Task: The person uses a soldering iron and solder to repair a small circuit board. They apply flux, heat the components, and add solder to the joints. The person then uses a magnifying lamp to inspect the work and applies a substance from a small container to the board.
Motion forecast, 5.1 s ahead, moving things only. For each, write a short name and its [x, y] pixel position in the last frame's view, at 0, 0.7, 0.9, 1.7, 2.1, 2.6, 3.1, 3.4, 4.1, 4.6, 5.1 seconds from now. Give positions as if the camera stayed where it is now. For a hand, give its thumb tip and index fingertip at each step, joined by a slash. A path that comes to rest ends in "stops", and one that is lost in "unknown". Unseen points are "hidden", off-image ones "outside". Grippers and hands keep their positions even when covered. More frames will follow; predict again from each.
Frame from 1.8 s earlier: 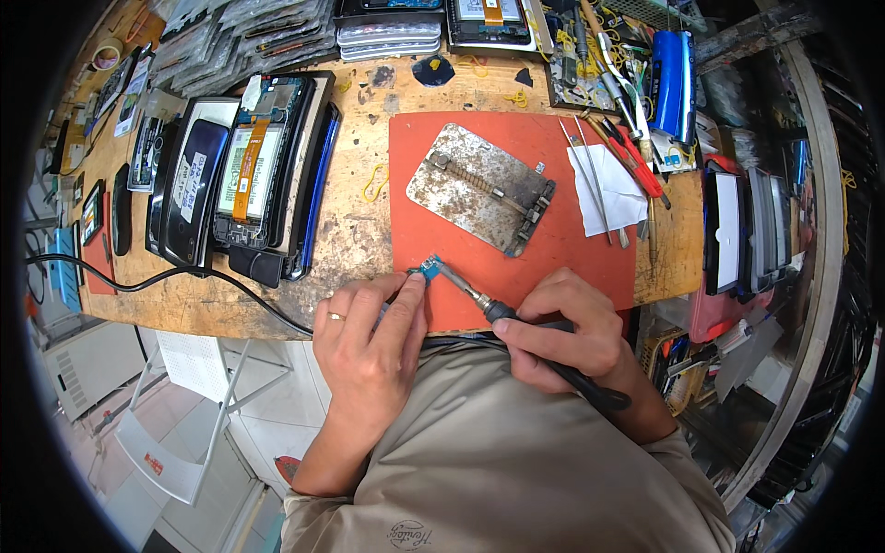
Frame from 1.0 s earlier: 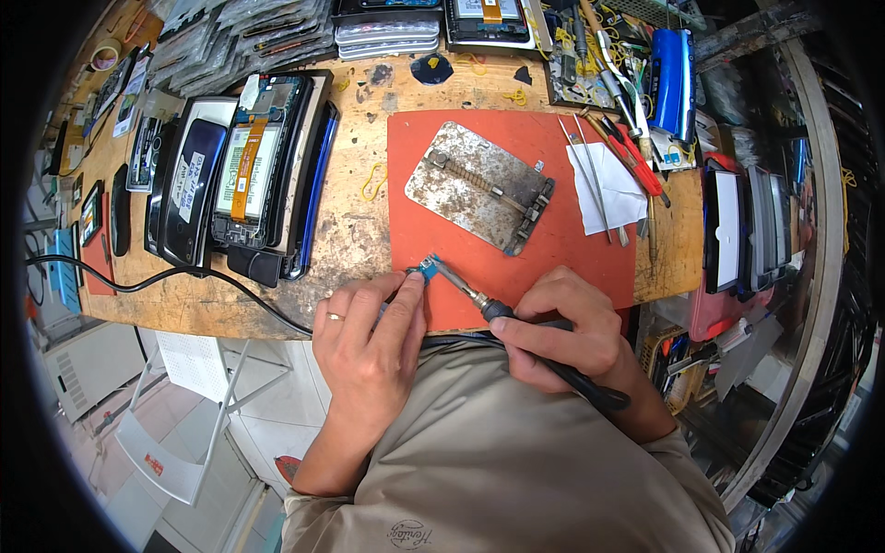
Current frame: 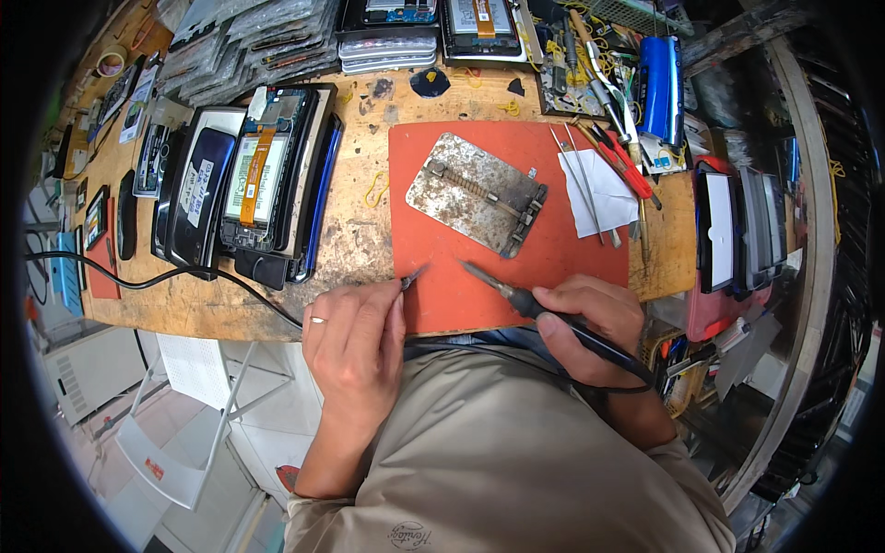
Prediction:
black-handled soldering iron: [542, 312] [541, 327] [538, 330] [609, 349] [661, 260] [649, 250] [640, 254] [638, 257] [632, 234] [682, 247] hidden
small white solder paste jar: hidden hidden hidden hidden [359, 317] [184, 16] hidden hidden hidden hidden hidden
left hand: [394, 301]/[395, 284] [398, 309]/[395, 282] [399, 308]/[394, 289] [397, 310]/[392, 298] [387, 295]/[368, 275] outside unknown
right hand: [542, 322]/[540, 297] [540, 342]/[545, 315] [538, 341]/[537, 325] [604, 352]/[608, 329] [637, 271]/[663, 241] [639, 263]/[652, 228] [633, 272]/[644, 240] [632, 273]/[642, 241] [617, 240]/[642, 231] [662, 256]/[667, 234] unknown

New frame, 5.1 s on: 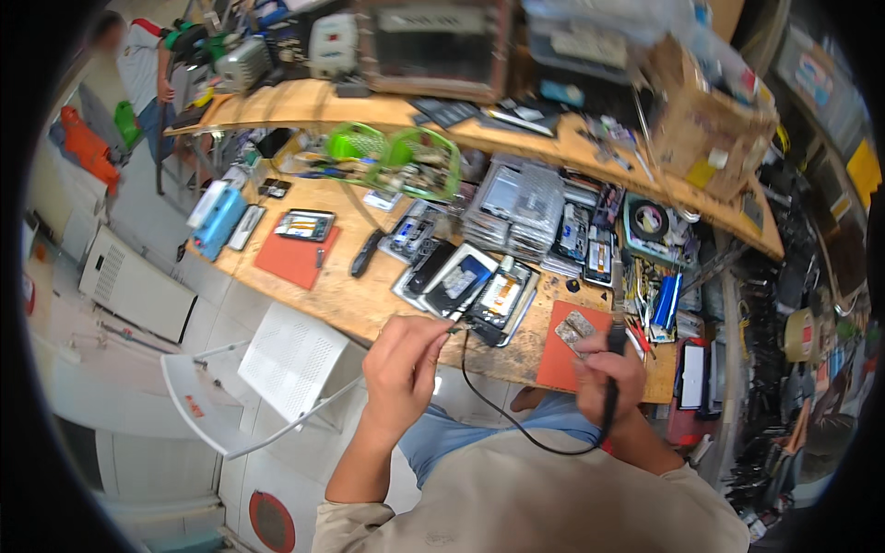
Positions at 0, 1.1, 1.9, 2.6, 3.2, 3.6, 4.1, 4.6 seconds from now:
black-handled soldering iron: [615, 353] [114, 364] [328, 393] [167, 269] [173, 230] [270, 76] [407, 64] [407, 64]
small blue circuit board: [459, 326] [100, 381] [126, 380] [158, 284] [190, 227] [187, 230] [184, 233] [180, 238]
left hand: [440, 338]/[444, 324] [120, 400]/[111, 389] [131, 381]/[133, 378] [164, 321]/[162, 327] [191, 230]/[191, 229] [193, 243]/[192, 243] stops
right hand: [575, 361]/[592, 355] [125, 389]/[103, 378] [338, 368]/[352, 386] [175, 264]/[183, 266] [175, 253]/[188, 257] [293, 76]/[308, 97] [405, 87]/[423, 96] [375, 110]/[400, 94]

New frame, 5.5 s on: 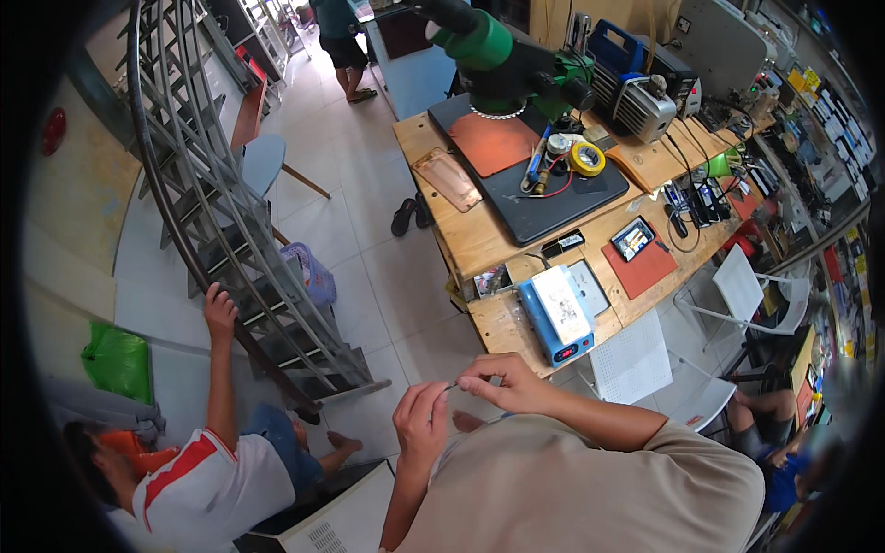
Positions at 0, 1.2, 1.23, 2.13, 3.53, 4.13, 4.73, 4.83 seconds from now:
small blue circuit board: [451, 386] hidden hidden hidden [504, 147] stops
small white solder paste jar: hidden hidden hidden hidden [477, 180] [480, 184] [496, 201] [488, 193]
blue and cream brush: [535, 162] [535, 162] [535, 162] hidden [543, 145] [549, 147] [548, 155] [545, 145]
left hand: [443, 393]/[444, 383] [448, 172]/[458, 166] [459, 170]/[468, 164] [446, 195]/[470, 190] [466, 191]/[486, 167] [468, 196]/[488, 171] [483, 209]/[508, 188] [479, 204]/[499, 181]
right hand: [463, 387]/[459, 385] [553, 166]/[568, 158] [552, 169]/[567, 160] [446, 173]/[465, 194] [523, 169]/[528, 170] [543, 169]/[552, 168] [557, 150]/[557, 148] [537, 158]/[542, 158]

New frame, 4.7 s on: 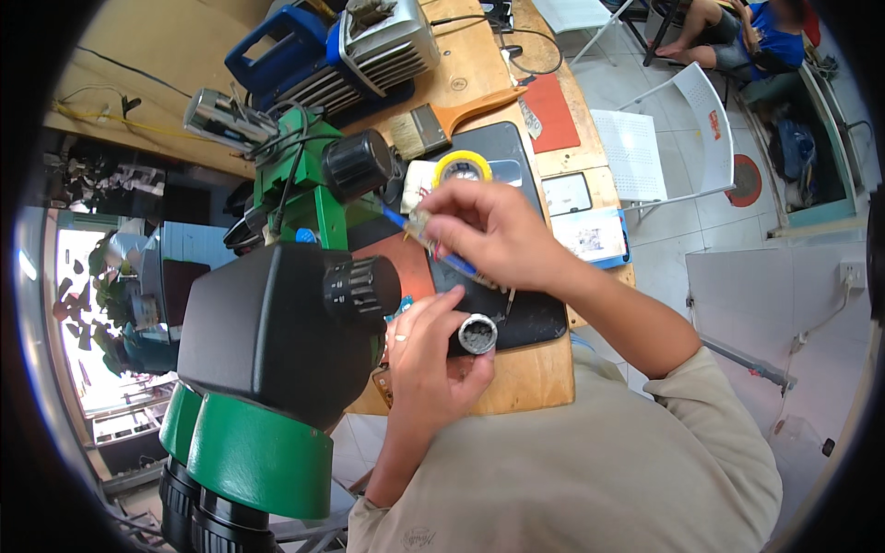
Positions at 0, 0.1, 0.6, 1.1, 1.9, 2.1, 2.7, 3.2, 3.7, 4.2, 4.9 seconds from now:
small white solder paste jar: [477, 335] [463, 342] [440, 382] [482, 388] [486, 422] [503, 412] [529, 460] [468, 280] [467, 315] [507, 243] [519, 159]
blue and cream brush: [436, 246] [412, 241] [431, 268] stops
left hand: [481, 351]/[463, 316] [472, 354]/[451, 325] [448, 391]/[431, 371] [503, 390]/[471, 370] [498, 410]/[465, 417] [514, 403]/[480, 409] [532, 440]/[479, 463] [473, 258]/[424, 291] [478, 299]/[434, 324] [507, 230]/[467, 255] [520, 152]/[505, 149]
right hand: [428, 226]/[421, 220] [429, 259]/[428, 248] [622, 227]/[620, 224] [605, 325]/[606, 321] [667, 227]/[665, 225] [641, 212]/[638, 210] [615, 180]/[601, 168] [618, 149]/[606, 142] [576, 109]/[565, 101] [460, 57]/[460, 55] [581, 19]/[577, 22]

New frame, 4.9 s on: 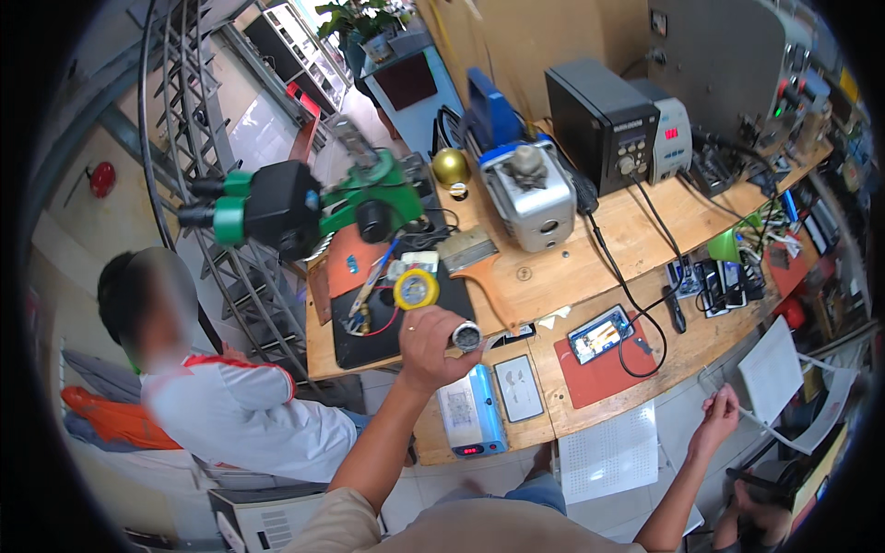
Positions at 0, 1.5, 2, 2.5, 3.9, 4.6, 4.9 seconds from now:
small white solder paste jar: [466, 336] [289, 506] [286, 515] [282, 515] stops
metal tweezers: [719, 394] [288, 544] [285, 552] [280, 552] outside stops
left hand: [483, 338]/[466, 322] [297, 509]/[279, 493] [296, 519]/[279, 504] [291, 519]/[273, 503] [290, 520]/[271, 504] [287, 524]/[272, 502] [294, 521]/[270, 501]
right hand: [726, 391]/[724, 387] [282, 535]/[270, 528] [275, 542]/[267, 537] [271, 542]/[265, 538] outside/[258, 543] stops

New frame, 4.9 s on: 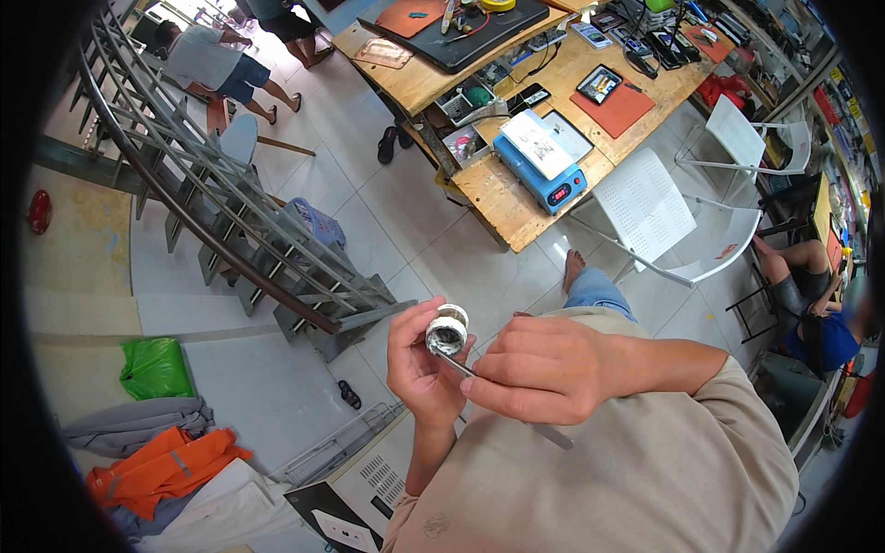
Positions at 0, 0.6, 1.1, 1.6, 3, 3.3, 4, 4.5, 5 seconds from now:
small white solder paste jar: [447, 332] [444, 333] [454, 332] [455, 335] [454, 332] [456, 333] [450, 320] [387, 297] [392, 101]
metal tweezers: [501, 395] [523, 393] [532, 360] [532, 348] [531, 353] [531, 355] [544, 332] [522, 236] [523, 99]
left hand: [471, 335]/[428, 311] [465, 335]/[426, 314] [469, 335]/[434, 314] [470, 338]/[435, 318] [470, 333]/[434, 313] [470, 333]/[435, 312] [472, 326]/[434, 303] [403, 304]/[373, 287] [402, 112]/[389, 91]
right hand: [492, 391]/[472, 377] [502, 384]/[484, 367] [494, 360]/[484, 343] [492, 358]/[488, 339] [490, 356]/[482, 337] [491, 357]/[483, 340] [504, 344]/[500, 325] [492, 239]/[481, 231] [501, 99]/[499, 86]

